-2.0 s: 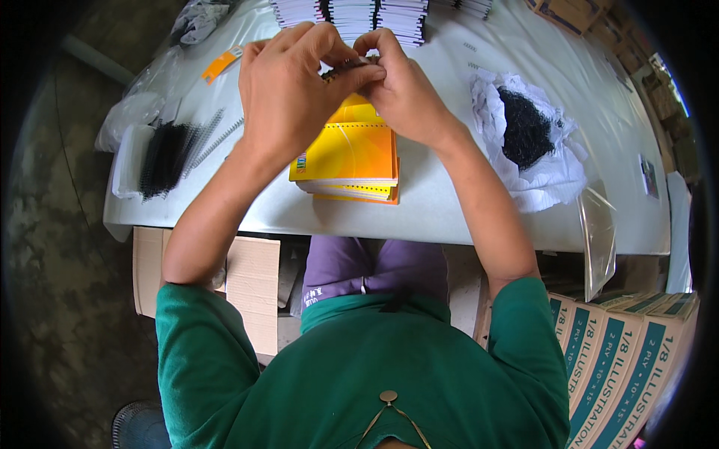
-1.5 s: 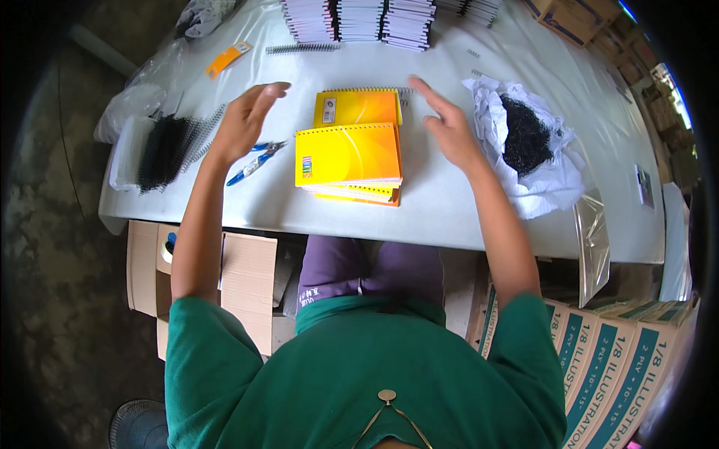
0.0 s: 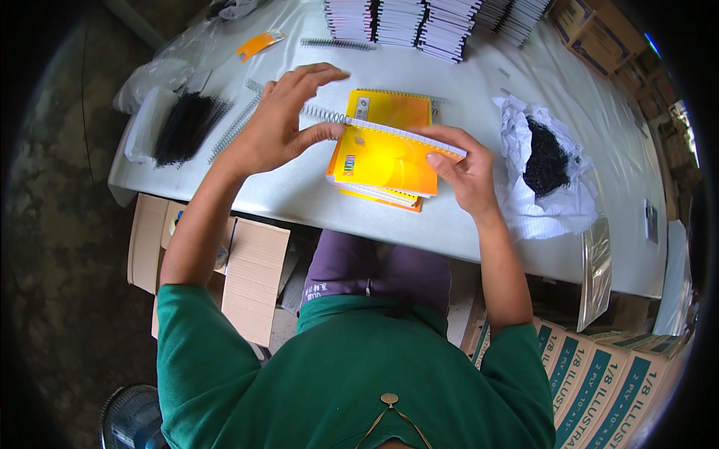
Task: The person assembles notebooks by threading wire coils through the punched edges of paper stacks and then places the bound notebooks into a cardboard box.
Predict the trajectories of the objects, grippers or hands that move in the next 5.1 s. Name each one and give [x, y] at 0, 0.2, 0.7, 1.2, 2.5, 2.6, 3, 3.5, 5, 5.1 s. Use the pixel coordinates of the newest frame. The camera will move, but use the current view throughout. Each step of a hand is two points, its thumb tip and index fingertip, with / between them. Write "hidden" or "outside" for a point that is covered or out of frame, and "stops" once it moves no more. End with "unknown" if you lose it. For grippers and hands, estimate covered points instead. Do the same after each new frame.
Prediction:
yellow-orange notebook: [399, 148] [398, 148] [388, 165] [389, 166] [382, 145] [382, 141] [383, 143] [394, 123] [388, 106] [388, 106]
yellow-orange notebook: hidden hidden hidden hidden hidden hidden hidden [392, 166] [393, 145] [395, 146]
black wire coil: [303, 109] [320, 113] [289, 110] [327, 120] [355, 128] [353, 128] [356, 128] [380, 109] [397, 90] [397, 90]
black wire coil: [234, 129] [234, 129] [234, 129] [234, 129] [234, 129] [234, 129] [234, 129] [234, 129] [335, 124] [336, 126]
left hand: [341, 122]/[338, 102] [343, 138]/[351, 79] [377, 222]/[346, 150] [391, 237]/[369, 149] [417, 142]/[417, 120] [414, 142]/[413, 125] [427, 152]/[427, 136] [405, 104]/[369, 53] [331, 115]/[329, 135] [334, 107]/[332, 133]
right hand: [430, 151]/[421, 132] [418, 154]/[410, 134] [406, 167]/[390, 142] [390, 166]/[379, 137] [393, 149]/[387, 134] [392, 149]/[388, 135] [392, 150]/[387, 137] [414, 128]/[401, 120] [440, 152]/[438, 138] [441, 154]/[438, 141]

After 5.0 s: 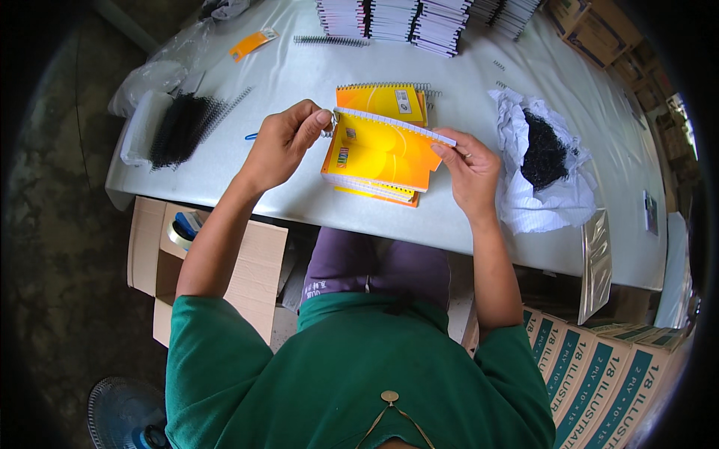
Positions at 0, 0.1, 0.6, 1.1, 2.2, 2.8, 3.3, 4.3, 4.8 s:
yellow-orange notebook: [388, 140] [390, 141] [387, 145] [388, 157] [391, 164] [392, 148] [394, 150] [380, 97] [381, 95]
black wire coil: [328, 121] [330, 123] [308, 113] [300, 104] [368, 133] [390, 132] [389, 133] [366, 98] [375, 113]
left hand: [325, 113]/[324, 132] [327, 104]/[327, 130] [330, 121]/[333, 103] [370, 179]/[332, 94] [410, 223]/[410, 159] [412, 145]/[410, 132] [418, 158]/[423, 142] [337, 101]/[345, 81] [345, 133]/[339, 87]
right hand: [436, 146]/[433, 132] [437, 149]/[433, 135] [409, 147]/[400, 130] [411, 160]/[396, 134] [390, 161]/[388, 136] [392, 153]/[386, 136] [391, 153]/[387, 139] [420, 109]/[402, 91] [413, 134]/[422, 98]

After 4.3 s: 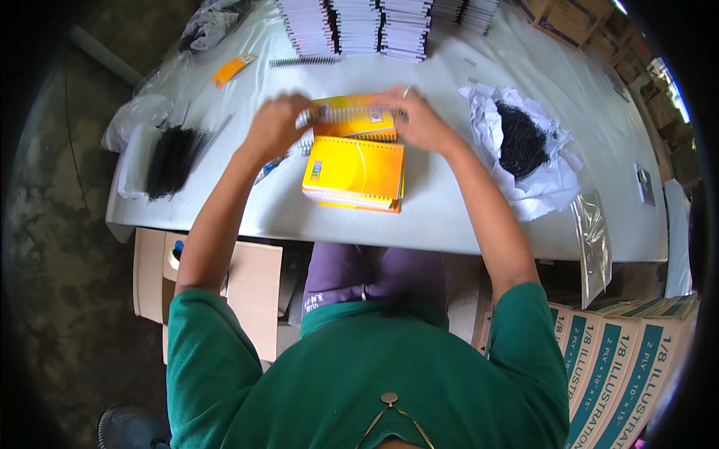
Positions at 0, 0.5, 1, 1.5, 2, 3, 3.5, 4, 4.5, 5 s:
yellow-orange notebook: [352, 112] [353, 108] [370, 90] [363, 99] [375, 100] [368, 108] stops
yellow-orange notebook: [354, 167] [354, 167] [354, 167] [354, 167] [354, 167] [354, 167] [372, 167] [363, 166] [347, 212] [350, 217]
stack of spiral-bound yellow notebooks: [355, 131] [356, 132] [368, 121] [364, 123] [378, 125] [370, 129] stops
black wire coil: [337, 116] [350, 128] [365, 108] [359, 118] [371, 120] [366, 126] [366, 126] hidden hidden hidden
black wire coil: hidden hidden hidden hidden hidden hidden [221, 133] [196, 130] [310, 183] [311, 196]
left hand: [312, 122]/[317, 101] [325, 150]/[315, 106] [339, 135]/[338, 94] [333, 142]/[341, 76] [342, 140]/[350, 75] [342, 104]/[327, 74] [221, 144]/[213, 140] [197, 140]/[193, 134] [332, 213]/[330, 204] [294, 195]/[303, 204]
right hand: [392, 118]/[373, 103] [390, 143]/[395, 107] [391, 143]/[400, 102] [384, 150]/[385, 102] [385, 144]/[413, 85] [405, 121]/[423, 92] [417, 171]/[418, 163] [437, 169]/[438, 157] [399, 221]/[399, 212] [375, 222]/[368, 206]

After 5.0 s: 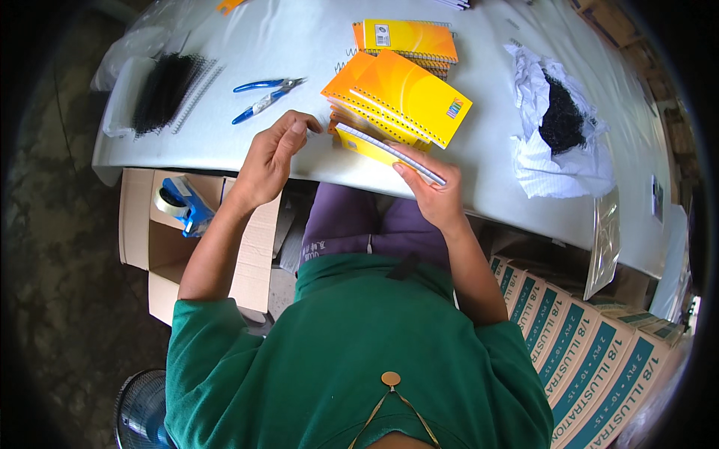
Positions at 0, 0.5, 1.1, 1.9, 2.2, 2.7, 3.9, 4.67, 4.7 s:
yellow-orange notebook: [384, 155] [384, 155] [371, 166] [344, 182] [342, 183] [340, 166] outside [415, 28] [416, 25]
black wire coil: [326, 128] [326, 131] [296, 103] [271, 153] [282, 151] [309, 148] outside [425, 12] [425, 9]
left hand: [306, 124]/[314, 137] [325, 121]/[317, 150] [344, 165]/[325, 97] [339, 209]/[325, 151] [360, 215]/[315, 144] [361, 206]/[355, 162] outside [402, 38]/[401, 35] [403, 35]/[401, 32]
right hand: [398, 167]/[392, 146] [409, 172]/[392, 149] [384, 172]/[373, 151] [358, 188]/[340, 162] [349, 186]/[333, 157] [343, 172]/[349, 141] [478, 13]/outside [435, 77]/[458, 33] [438, 76]/[461, 33]

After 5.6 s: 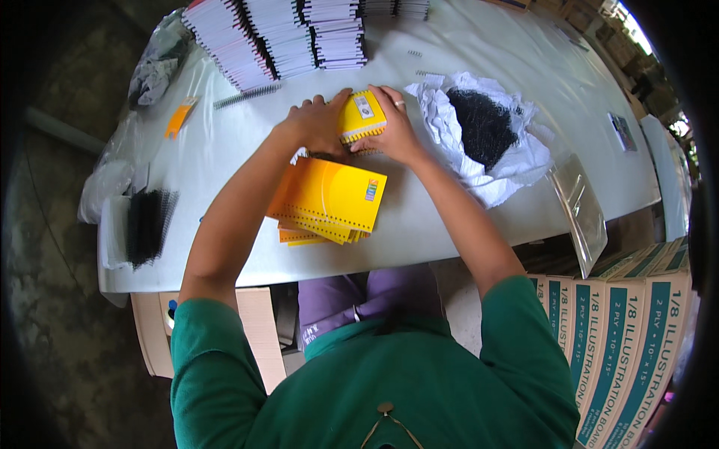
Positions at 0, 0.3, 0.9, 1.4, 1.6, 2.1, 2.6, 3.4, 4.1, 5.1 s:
yellow-orange notebook: [335, 194] [335, 194] [326, 177] [342, 248] [347, 240] [335, 236] [335, 234] [334, 248] [335, 247] [312, 270]
black wire coil: hidden hidden hidden hidden hidden hidden [213, 205] [283, 246] [287, 249] [255, 250]
bunch of black wire coils: hidden hidden [155, 230] [156, 218] [186, 223] [209, 247] stops
blue-handled pliers: [224, 222] [224, 222] [224, 222] [224, 222] [228, 219] [243, 208] stops
left hand: [344, 160]/[345, 88] [338, 149]/[316, 71] [321, 216]/[310, 202] [170, 210]/[155, 209] [201, 200]/[191, 202] [194, 197]/[190, 198] [217, 210]/[216, 207] [273, 247]/[272, 255] [278, 240]/[280, 262] [323, 301]/[269, 256]
right hand: [352, 144]/[374, 85] [368, 124]/[408, 81] [356, 237]/[403, 188] [364, 249]/[353, 234] [365, 250]/[353, 236] [351, 242]/[338, 224] [352, 238]/[340, 224] [351, 250]/[340, 238] [352, 249]/[338, 236] [329, 270]/[306, 257]

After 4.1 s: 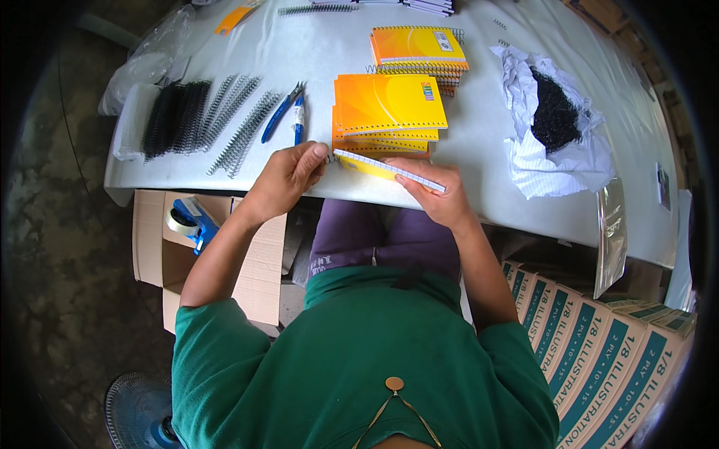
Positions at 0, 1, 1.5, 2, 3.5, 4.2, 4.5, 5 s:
yellow-orange notebook: [385, 171] [353, 189] [350, 200] [347, 196] [424, 38] [480, 66] [488, 80] [490, 84]
stack of spiral-bound yellow notebooks: [418, 70] [418, 70] [418, 70] [418, 70] [418, 70] [477, 96] [485, 111] [486, 112]
black wire coil: [330, 161] [291, 156] [291, 165] [301, 179] [416, 53] [474, 82] [484, 98] [486, 100]
left hand: [325, 146]/[317, 173] [347, 230]/[305, 165] [353, 226]/[326, 175] [378, 236]/[368, 185] [384, 54]/[377, 39] [466, 107]/[464, 87] [455, 109]/[456, 32] [456, 121]/[472, 54]
right hand: [400, 180]/[391, 162] [367, 197]/[350, 174] [359, 202]/[340, 175] [344, 200]/[342, 152] [465, 60]/[453, 39] [512, 81]/[516, 73] [481, 130]/[531, 94] [488, 121]/[524, 95]

